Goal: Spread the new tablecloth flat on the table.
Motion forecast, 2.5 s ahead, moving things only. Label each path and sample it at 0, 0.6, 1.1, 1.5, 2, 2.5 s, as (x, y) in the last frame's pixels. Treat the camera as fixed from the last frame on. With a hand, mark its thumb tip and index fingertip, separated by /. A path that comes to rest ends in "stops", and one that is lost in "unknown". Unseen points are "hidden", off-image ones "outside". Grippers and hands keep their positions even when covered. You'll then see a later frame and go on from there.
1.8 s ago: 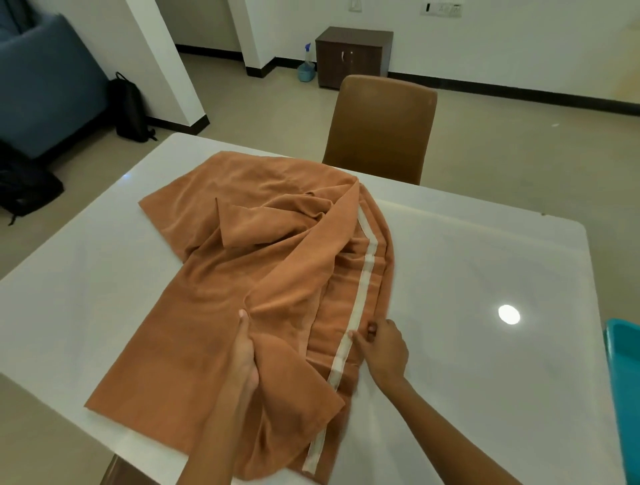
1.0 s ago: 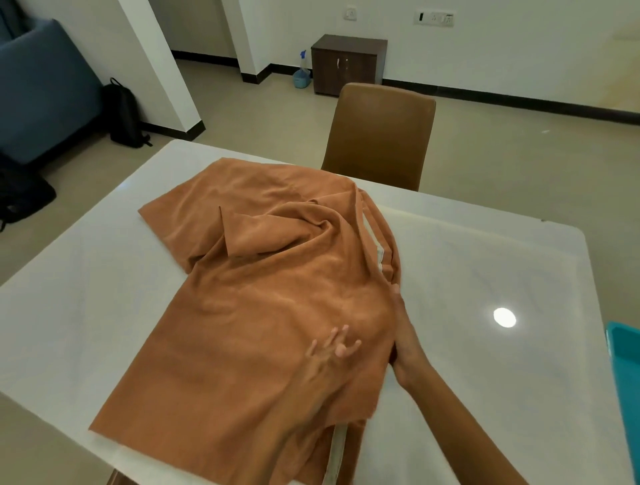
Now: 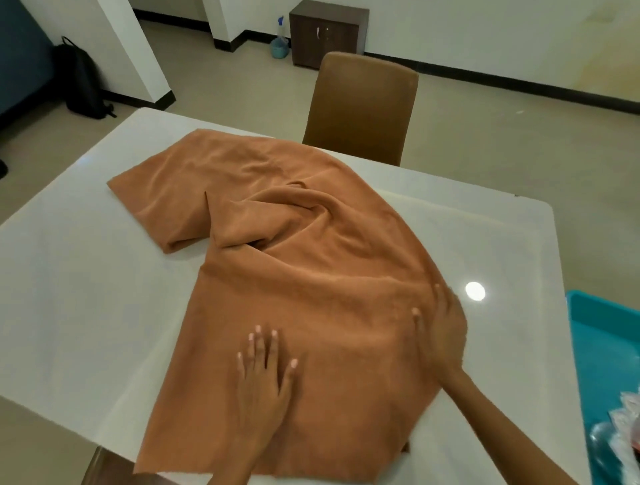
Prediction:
orange tablecloth: (295, 285) (291, 283) (280, 302) (304, 318) (308, 311) (308, 313)
left hand: (294, 359)/(274, 333) (295, 379)/(281, 345) (327, 428)/(322, 412) outside/(380, 447) outside/(335, 471) outside/(300, 474)
right hand: (416, 309)/(441, 290) (391, 426)/(382, 390) (365, 325)/(377, 331) (453, 334)/(479, 354) (480, 355)/(475, 356) (345, 400)/(348, 374)

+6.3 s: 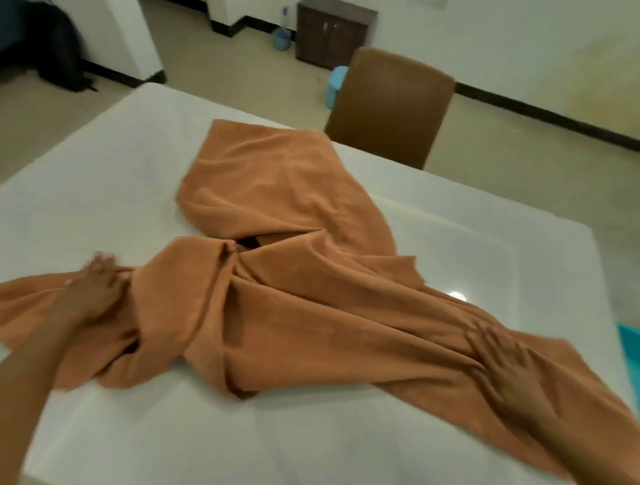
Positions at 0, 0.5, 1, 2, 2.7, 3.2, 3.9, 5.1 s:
orange tablecloth: hidden (318, 303) (315, 324) (307, 286) (324, 264) (403, 284) (404, 298) (420, 324)

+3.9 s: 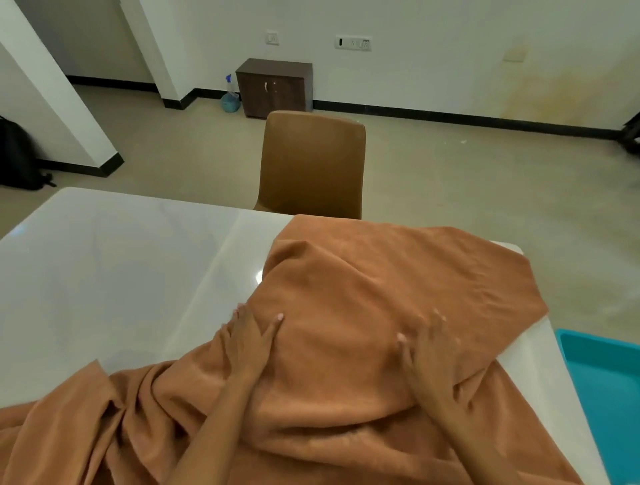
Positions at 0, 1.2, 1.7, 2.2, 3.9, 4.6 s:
orange tablecloth: (325, 375) (332, 413) (329, 442) (359, 414) (294, 342) (282, 347)
left hand: (278, 314)/(246, 302) (307, 438)/(319, 418) (329, 457)/(326, 422) (358, 324)/(356, 303) (151, 278)/(137, 252) (151, 316)/(126, 298)
right hand: (402, 334)/(419, 321) (366, 314)/(387, 302) (414, 379)/(416, 358) (396, 387)/(411, 356) (397, 376)/(416, 351) (373, 362)/(385, 338)

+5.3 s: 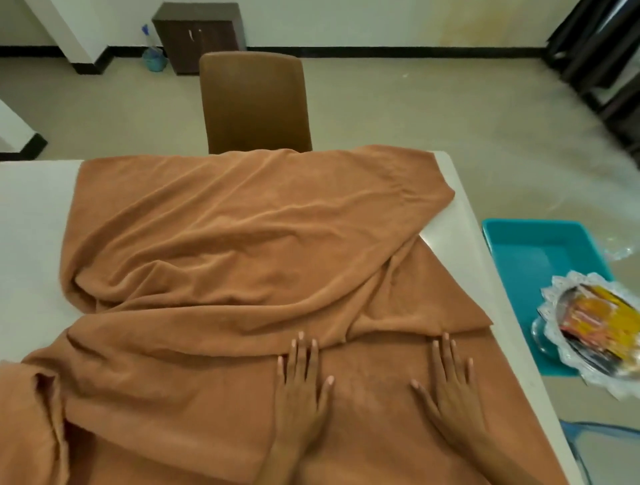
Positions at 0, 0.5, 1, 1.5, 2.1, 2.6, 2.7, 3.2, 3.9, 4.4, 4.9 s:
orange tablecloth: (255, 315) (270, 335) (310, 373) (277, 352) (194, 326) (177, 335) (180, 340) (250, 357) (326, 351) (324, 339) (322, 293)
left hand: (329, 382)/(312, 346) (390, 419)/(373, 385) (453, 436)/(444, 416) (239, 398)/(239, 395) (261, 416)/(249, 390) (226, 412)/(219, 387) (230, 421)/(221, 389) outside/(420, 463) (462, 430)/(413, 399) (486, 411)/(439, 381) (424, 255)/(391, 246)
right hand: (415, 374)/(434, 342) (486, 400)/(495, 375) (447, 412)/(435, 394) (465, 402)/(460, 403) (346, 380)/(333, 378) (301, 357)/(288, 349) (308, 354)/(295, 344) (357, 378)/(346, 345) (496, 410)/(492, 365) (505, 358)/(496, 337) (412, 220)/(407, 202)

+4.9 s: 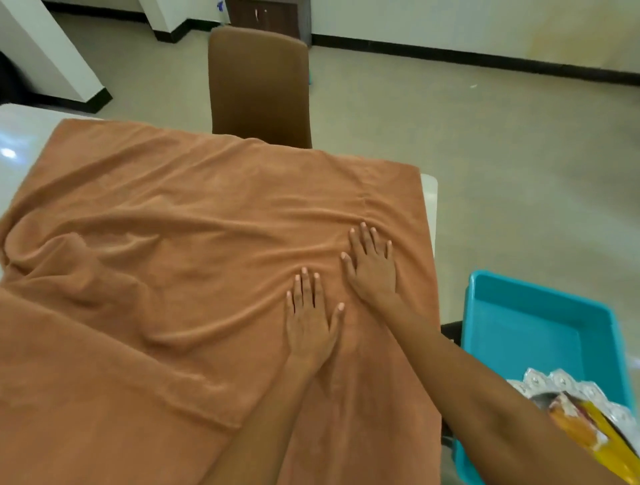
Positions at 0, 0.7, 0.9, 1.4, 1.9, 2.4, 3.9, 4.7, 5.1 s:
orange tablecloth: (205, 310) (235, 274) (225, 294) (175, 338) (147, 386) outside outside outside outside
left hand: (339, 300)/(314, 277) (388, 271)/(367, 244) (377, 296)/(371, 271) outside/(266, 473) outside outside outside outside outside
right hand: (346, 253)/(355, 230) (388, 211)/(415, 193) (384, 243)/(406, 224) outside/(348, 432) outside outside outside outside outside

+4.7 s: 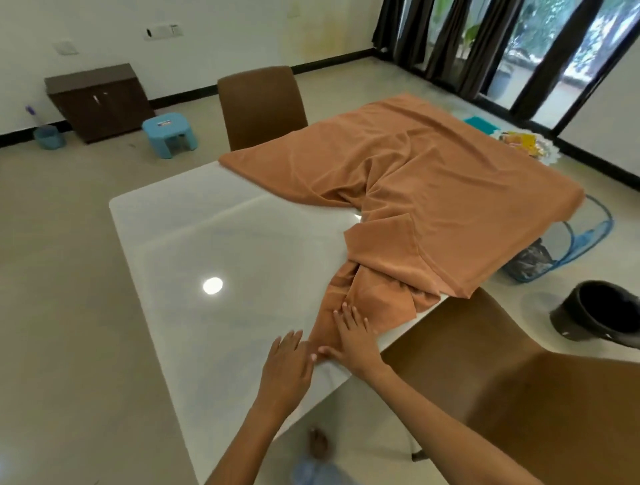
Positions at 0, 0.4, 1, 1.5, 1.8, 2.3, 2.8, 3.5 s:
orange tablecloth: (420, 190) (411, 185) (376, 195) (338, 200) (348, 201) (368, 202) (366, 211) (357, 222)
left hand: (311, 353)/(310, 337) (309, 342)/(307, 310) (260, 318)/(264, 319) (156, 374)/(181, 348) (263, 304)/(262, 290) (287, 296)/(278, 281) (284, 347)/(288, 331) (248, 314)/(244, 312)
right hand: (317, 341)/(339, 309) (330, 329)/(325, 325) (329, 318)/(330, 306) (323, 302)/(340, 293) (368, 266)/(377, 269) (395, 247)/(412, 238) (415, 236)/(429, 227) (360, 259)/(371, 245)

